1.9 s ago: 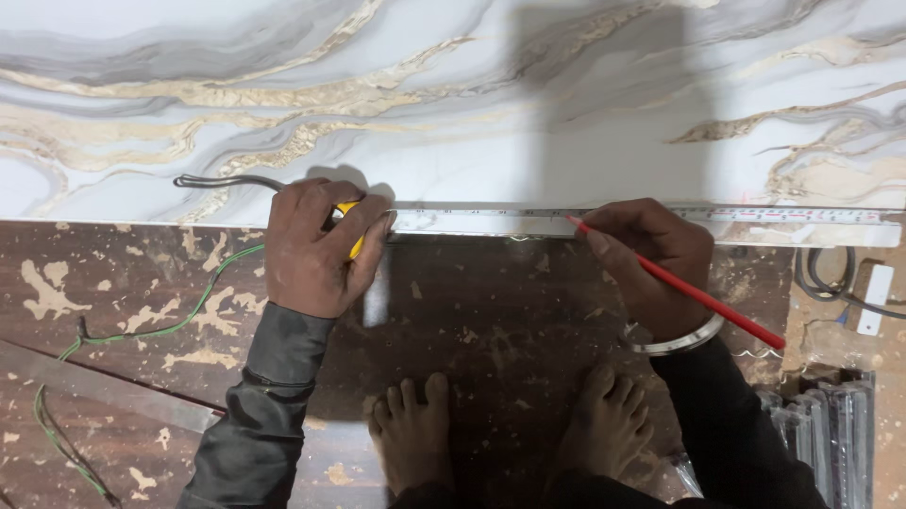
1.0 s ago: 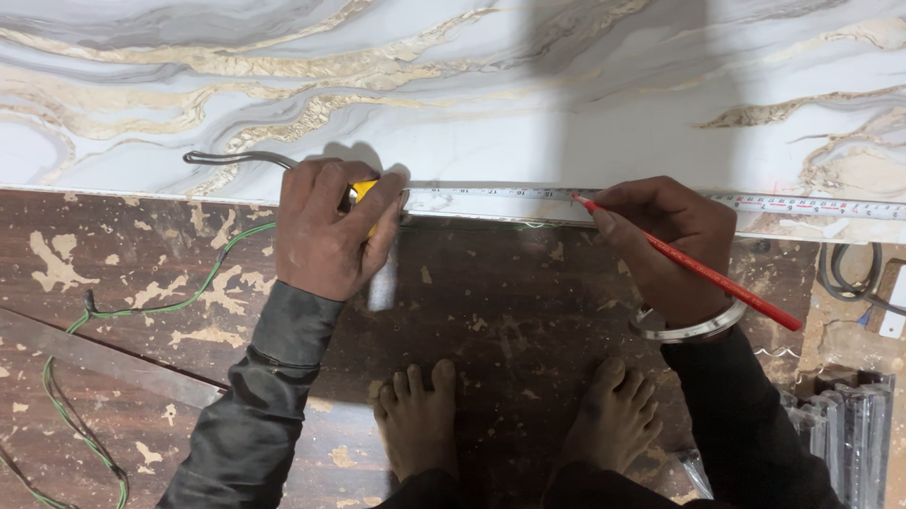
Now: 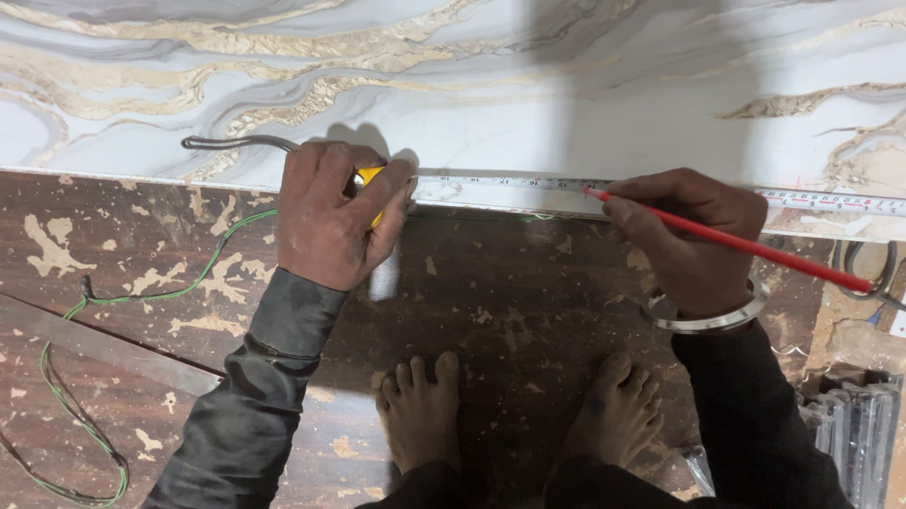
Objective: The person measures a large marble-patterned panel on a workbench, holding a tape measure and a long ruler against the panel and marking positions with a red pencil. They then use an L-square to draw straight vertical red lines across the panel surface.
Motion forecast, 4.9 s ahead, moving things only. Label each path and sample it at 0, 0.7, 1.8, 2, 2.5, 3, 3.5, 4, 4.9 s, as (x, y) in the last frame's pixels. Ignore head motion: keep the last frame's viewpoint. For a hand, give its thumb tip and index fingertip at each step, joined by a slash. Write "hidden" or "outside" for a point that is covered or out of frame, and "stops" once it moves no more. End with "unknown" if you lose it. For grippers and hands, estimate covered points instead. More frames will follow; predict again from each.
red pencil: (729, 240) (737, 236) (708, 242) (706, 241) (705, 239) (708, 239) (709, 240) (707, 240) hidden
right hand: (620, 196)/(621, 189) (635, 191)/(629, 184) (599, 202)/(605, 195) (597, 201)/(604, 194) (593, 196)/(603, 192) (593, 196)/(603, 192) (595, 195)/(603, 192) (596, 193)/(604, 191) (802, 194)/(799, 188)

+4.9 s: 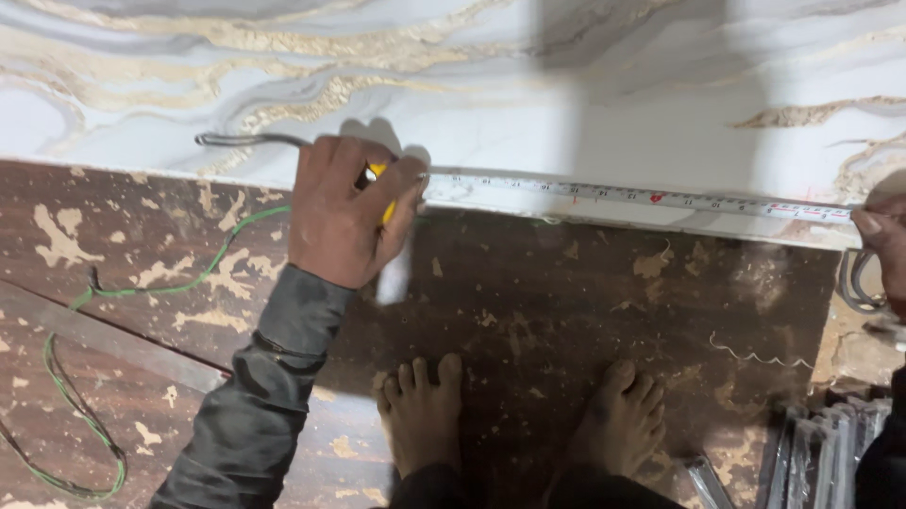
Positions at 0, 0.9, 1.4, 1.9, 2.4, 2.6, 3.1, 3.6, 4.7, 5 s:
yellow tape measure: (375, 187) (210, 176) (200, 164) (288, 182) (298, 183) (301, 183) stops
red pencil: hidden (702, 222) (674, 233) (675, 230) (679, 228) (683, 229) (682, 224) (681, 221) (691, 233) (728, 203)
left hand: (413, 190)/(414, 168) (269, 158)/(262, 145) (257, 163)/(256, 146) (330, 182)/(329, 169) (340, 182)/(339, 165) (340, 182)/(341, 167) (342, 182)/(344, 161) (342, 178)/(341, 167) stops
right hand: (809, 206)/(806, 199) (601, 165)/(610, 155) (578, 175)/(586, 165) (585, 178)/(596, 169) (591, 179)/(602, 170) (594, 179)/(605, 168) (594, 174)/(605, 168) (591, 174)/(602, 166) (655, 166)/(610, 184) (744, 153)/(677, 166)

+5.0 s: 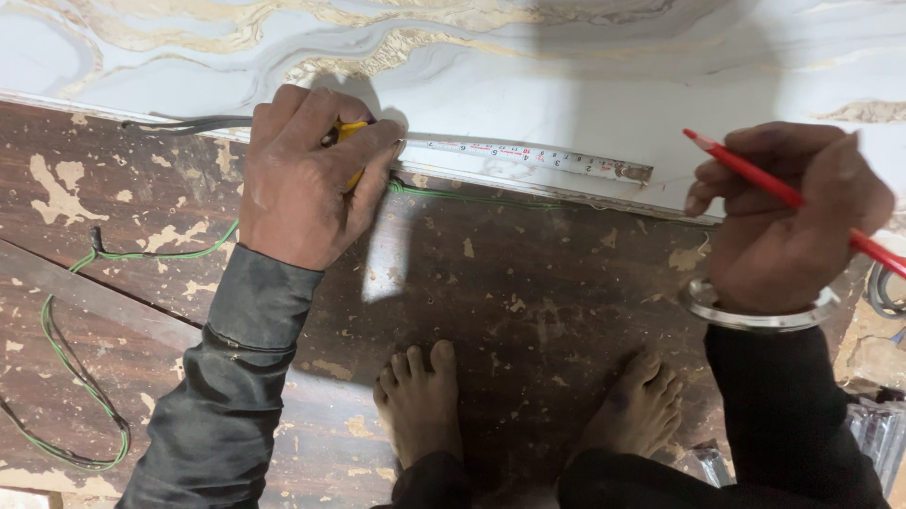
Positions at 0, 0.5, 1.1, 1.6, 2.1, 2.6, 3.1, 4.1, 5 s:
red pencil: (803, 202) (691, 245) (671, 252) (670, 249) (675, 247) (678, 246) (678, 241) (747, 247) (683, 236)
right hand: (833, 149)/(747, 158) (591, 195)/(592, 180) (592, 193)/(594, 185) (589, 186)/(593, 180) (591, 186)/(590, 180) (593, 183)/(593, 179) (593, 183)/(590, 179) (695, 163)/(691, 161) (637, 177)/(651, 164)

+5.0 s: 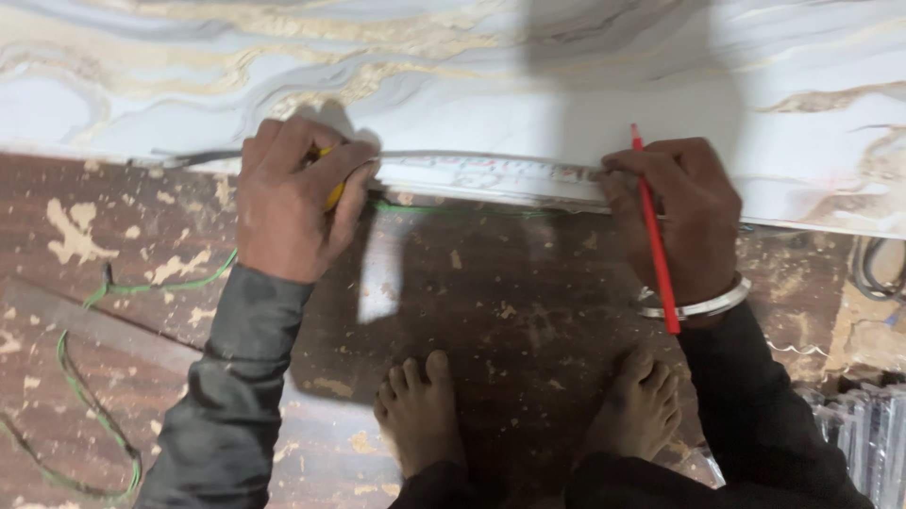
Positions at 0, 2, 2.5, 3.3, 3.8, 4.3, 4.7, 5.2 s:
yellow tape measure: (327, 171) (294, 162) (275, 166) (281, 166) stops
red pencil: (654, 229) hidden (792, 248) (690, 240) (646, 231) (649, 224) stops
left hand: (368, 170)/(367, 149) (334, 157)/(330, 136) (314, 160)/(313, 141) (319, 153)/(317, 138) stops
right hand: (606, 177)/(617, 164) outside/(878, 188) (748, 169)/(686, 167) (593, 197)/(591, 179) (562, 190)/(561, 177) (563, 183)/(562, 174) stops

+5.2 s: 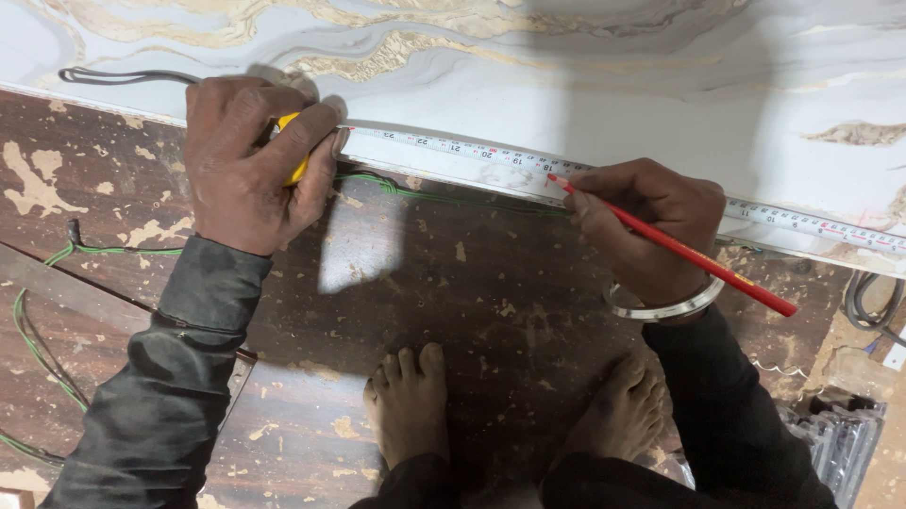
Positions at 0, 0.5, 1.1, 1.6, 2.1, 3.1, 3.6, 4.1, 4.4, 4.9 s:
yellow tape measure: (289, 143) (287, 142) (271, 146) (263, 147) (265, 147) (266, 148) (268, 148) stops
red pencil: (672, 243) (705, 253) (851, 305) (772, 273) (764, 265) (770, 261) (771, 259) (770, 262) (770, 263) (787, 265)
left hand: (330, 135)/(333, 111) (332, 131)/(331, 110) (310, 137)/(316, 117) (306, 135)/(307, 121) (306, 137)/(311, 117) (303, 142)/(301, 124) (308, 139)/(307, 122) (311, 132)/(311, 121) stops
right hand: (586, 189)/(585, 180) (624, 196)/(618, 192) (791, 241)/(775, 245) (685, 213)/(683, 200) (677, 209)/(675, 198) (687, 203)/(680, 191) (687, 202)/(681, 191) (688, 201)/(682, 192) (689, 203)/(681, 195) (702, 206)/(689, 200)

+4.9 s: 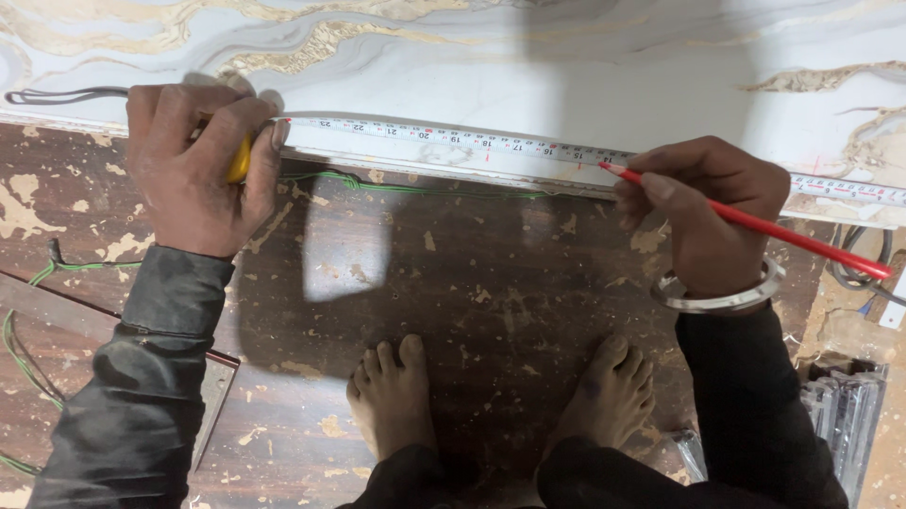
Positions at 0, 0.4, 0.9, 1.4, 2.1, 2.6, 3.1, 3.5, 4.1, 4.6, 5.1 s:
red pencil: (745, 219) (728, 214) (695, 224) (689, 222) (697, 217) (701, 217) (698, 218) (698, 218) (714, 213) (741, 201) (738, 206)
right hand: (656, 169)/(644, 165) (642, 162)/(628, 159) (597, 175)/(596, 166) (596, 173)/(596, 165) (599, 171)/(596, 164) (603, 170)/(599, 163) (602, 171)/(599, 162) (600, 172)/(597, 163) (622, 167)/(610, 161) (663, 166)/(642, 166) (660, 166)/(643, 167)

